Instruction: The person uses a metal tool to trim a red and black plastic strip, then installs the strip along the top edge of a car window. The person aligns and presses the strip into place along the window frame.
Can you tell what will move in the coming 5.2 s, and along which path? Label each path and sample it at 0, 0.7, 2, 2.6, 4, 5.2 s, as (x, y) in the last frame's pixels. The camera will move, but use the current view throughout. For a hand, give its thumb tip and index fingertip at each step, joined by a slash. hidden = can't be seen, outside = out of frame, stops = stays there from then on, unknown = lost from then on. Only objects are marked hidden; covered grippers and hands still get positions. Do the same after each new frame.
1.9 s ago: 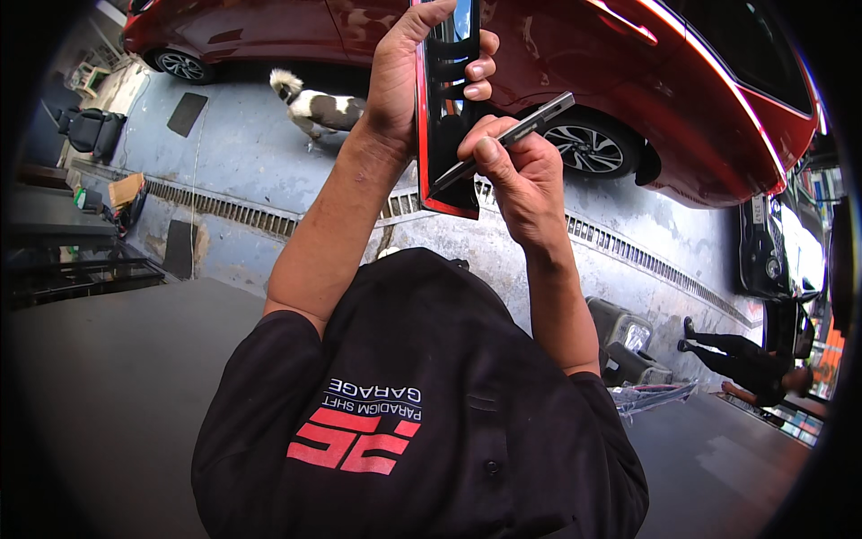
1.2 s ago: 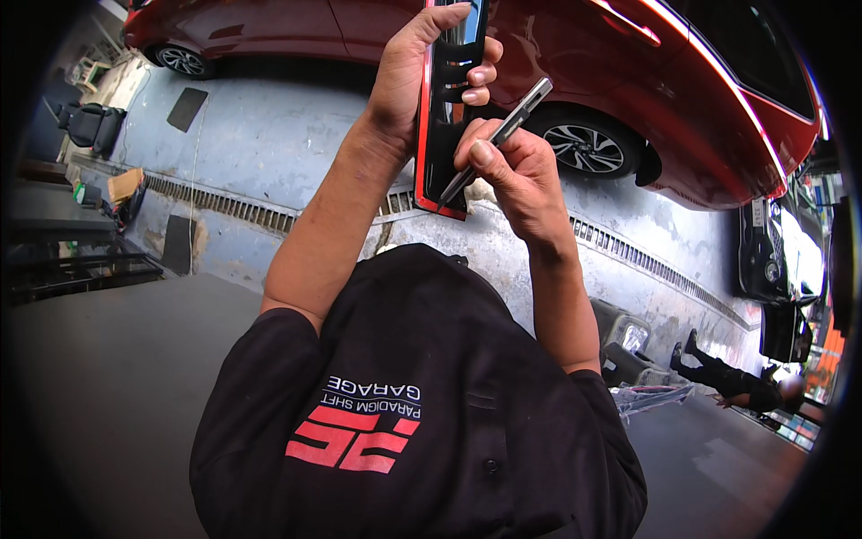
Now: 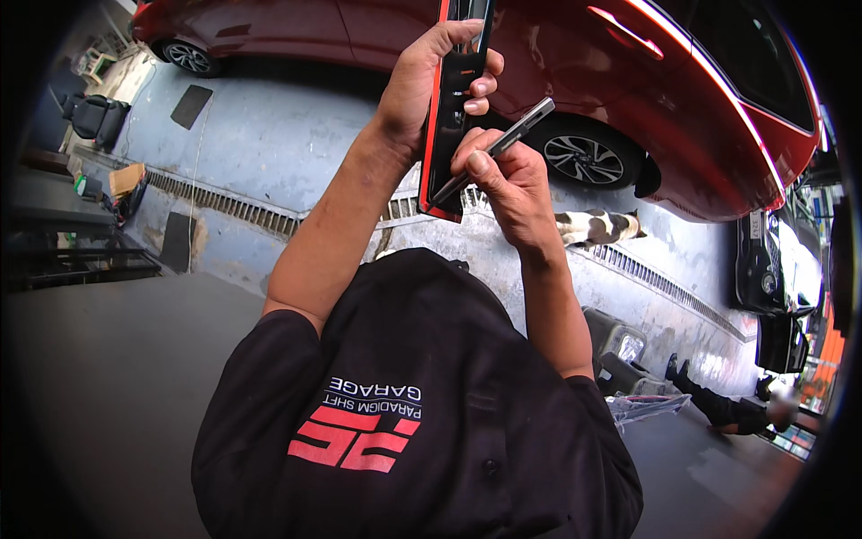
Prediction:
black window visor with red tape: (459, 74) outside (407, 14) (396, 9) (308, 1) (292, 14)
slim metal utility knife: (497, 147) (475, 200) (450, 211) (419, 222) (413, 260) (479, 243)
left hand: (469, 26)/(485, 46) (428, 3)/(444, 7) (432, 24)/(437, 16) (413, 25)/(429, 23) (329, 50)/(387, 26) (310, 59)/(372, 27)
right hand: (470, 156)/(458, 171) (448, 197)/(453, 179) (441, 208)/(441, 193) (433, 213)/(442, 201) (416, 231)/(420, 216) (429, 218)/(425, 209)

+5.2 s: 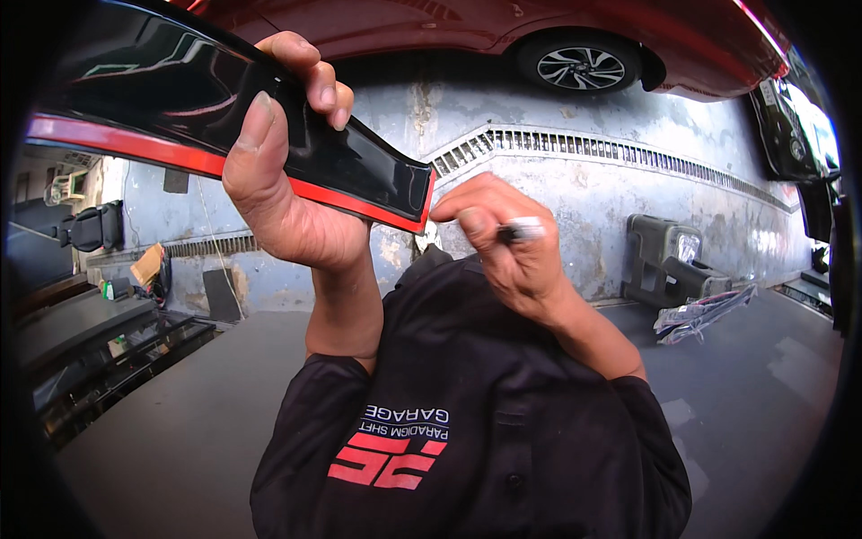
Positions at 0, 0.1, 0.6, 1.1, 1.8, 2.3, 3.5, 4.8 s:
black window visor with red tape: (168, 94) (164, 91) (178, 115) (188, 112) (196, 97) (198, 93) (226, 86) (208, 9)
slim metal utility knife: (516, 232) (561, 242) (502, 317) (494, 316) (500, 311) (497, 306) (580, 207) (547, 178)
left hand: (219, 130)/(275, 45) (222, 123)/(271, 48) (213, 123)/(237, 85) (228, 123)/(254, 90) (235, 115)/(262, 81) (240, 111)/(262, 79) (285, 102)/(290, 78) (345, 96)/(361, 82)
right hand: (450, 224)/(441, 212) (531, 219)/(471, 196) (457, 268)/(470, 272) (453, 278)/(465, 282) (459, 276)/(470, 275) (453, 269)/(468, 268) (541, 180)/(513, 179) (537, 173)/(535, 125)

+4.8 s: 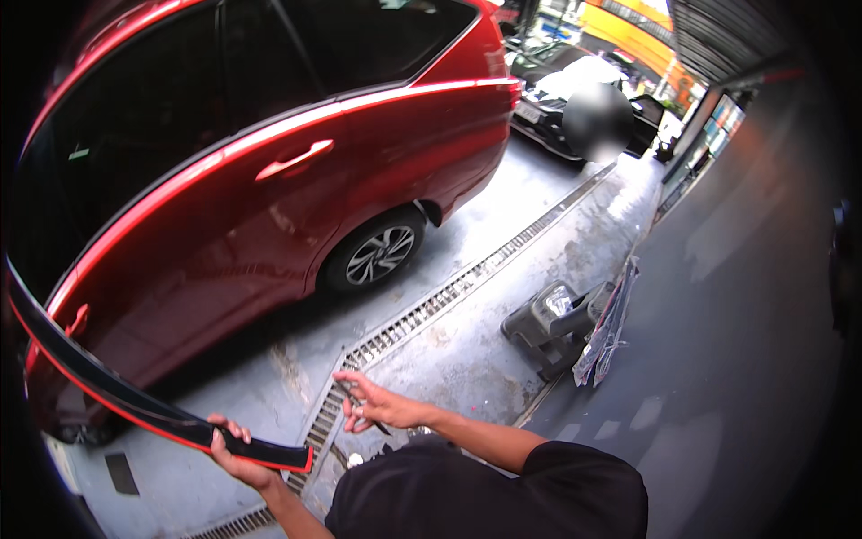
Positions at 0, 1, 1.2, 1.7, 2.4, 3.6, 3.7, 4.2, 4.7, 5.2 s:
black window visor with red tape: (108, 391) (186, 414) (189, 416) (200, 408) (200, 407) (123, 407) (111, 391) (97, 362) (53, 323) (60, 356)
slim metal utility knife: (364, 408) (346, 463) (345, 456) (340, 448) (337, 453) (392, 358) (381, 369) (229, 400) (125, 401) (139, 397)
left hand: (212, 434)/(215, 419) (203, 423)/(211, 409) (204, 421)/(211, 404) (211, 412)/(219, 397) (216, 408)/(212, 397) (194, 438)/(202, 406) (201, 427)/(208, 396) (242, 407)/(231, 394) (200, 391)/(185, 376) (70, 355)/(64, 341)
right hand: (352, 413)/(335, 377) (329, 469)/(314, 462) (335, 467)/(315, 461) (335, 458)/(318, 453) (331, 457)/(318, 450) (390, 363)/(384, 351) (371, 374)/(370, 365) (219, 414)/(198, 392) (121, 400)/(109, 386) (135, 388)/(123, 381)

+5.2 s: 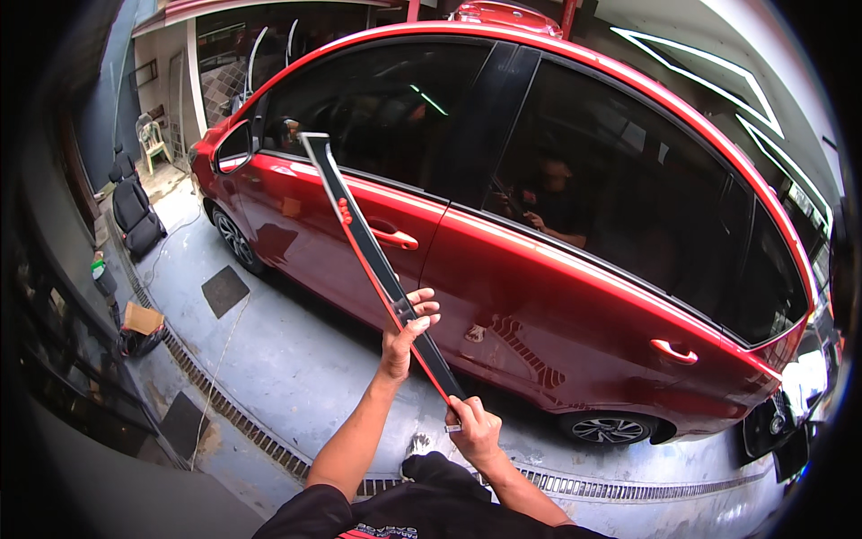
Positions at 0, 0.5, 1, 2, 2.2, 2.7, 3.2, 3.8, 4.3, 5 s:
black window visor with red tape: (384, 283) (410, 228) (422, 160) (596, 167) (626, 165) (743, 296) (756, 443) (802, 375) (817, 328) (736, 180)
slim metal utility knife: (454, 427) (416, 192) (397, 218) (590, 187) (636, 181) (743, 317) (749, 462) (799, 406) (817, 366) (754, 208)
red car rear door: (593, 269) (593, 269) (593, 269) (593, 269) (593, 269) (593, 269) (596, 287) (619, 329) (612, 328) (594, 245)
left hand: (422, 319)/(405, 279) (435, 295)/(442, 259) (443, 225)/(421, 207) (588, 241)/(591, 229) (591, 250)/(593, 226) (621, 349)/(634, 338) (671, 380)/(676, 355) (669, 442)/(690, 416) (678, 114)/(667, 106) (581, 71)/(613, 87)
right hand: (452, 412)/(452, 399) (410, 190)/(404, 157) (402, 208)/(398, 185) (564, 183)/(609, 148) (614, 184)/(645, 144) (724, 311)/(760, 282) (739, 455)/(775, 432) (791, 398)/(820, 365) unknown

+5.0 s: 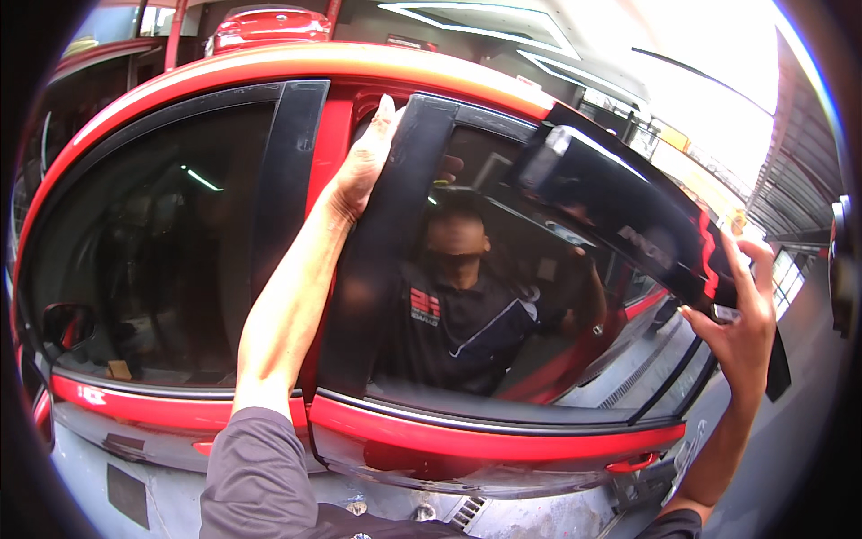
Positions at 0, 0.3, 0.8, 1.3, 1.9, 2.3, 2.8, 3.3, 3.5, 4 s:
black window visor with red tape: (694, 263) (608, 204) (588, 193) (573, 180) (572, 181) (573, 180) (571, 182) stops
slim metal utility knife: (726, 314) (647, 233) (627, 230) (627, 227) (628, 220) (628, 223) (620, 222) (616, 224) (611, 224) (602, 225)
red car rear door: (498, 411) (470, 403) (486, 394) (487, 402) (489, 414) stops
left hand: (382, 98)/(443, 109) (380, 106)/(431, 107) (415, 127)/(436, 118) (419, 129)/(438, 121) (410, 124)/(435, 117) (400, 119)/(433, 114) (410, 133)/(433, 124) (412, 135)/(434, 126) (418, 137)/(433, 122) (418, 134)/(420, 113)
right hand: (697, 311)/(725, 233) (630, 253)/(629, 158) (610, 249)/(604, 162) (610, 245)/(601, 158) (606, 247)/(600, 160) (610, 243)/(605, 157) (602, 241)/(595, 156) (599, 241)/(594, 161) stops

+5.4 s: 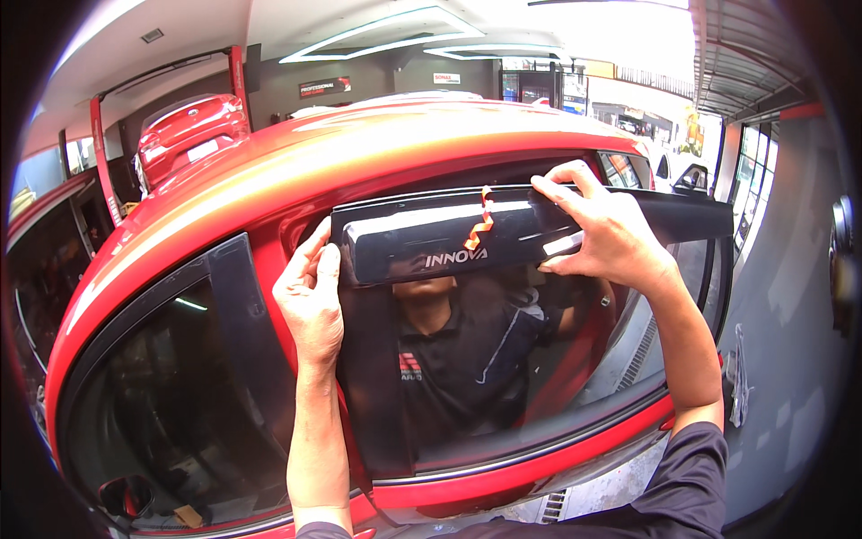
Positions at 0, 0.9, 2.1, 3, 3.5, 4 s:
slim metal utility knife: (563, 244) (562, 228) (532, 212) (539, 215) (544, 222) (527, 221)
left hand: (334, 250)/(327, 221) (338, 228)/(337, 211) (471, 268)/(475, 186) (370, 204)/(377, 192) (379, 199)/(377, 196) (387, 207)/(386, 193)
right hand: (559, 266)/(538, 184) (553, 257)/(539, 182) (534, 253)/(531, 173) stops

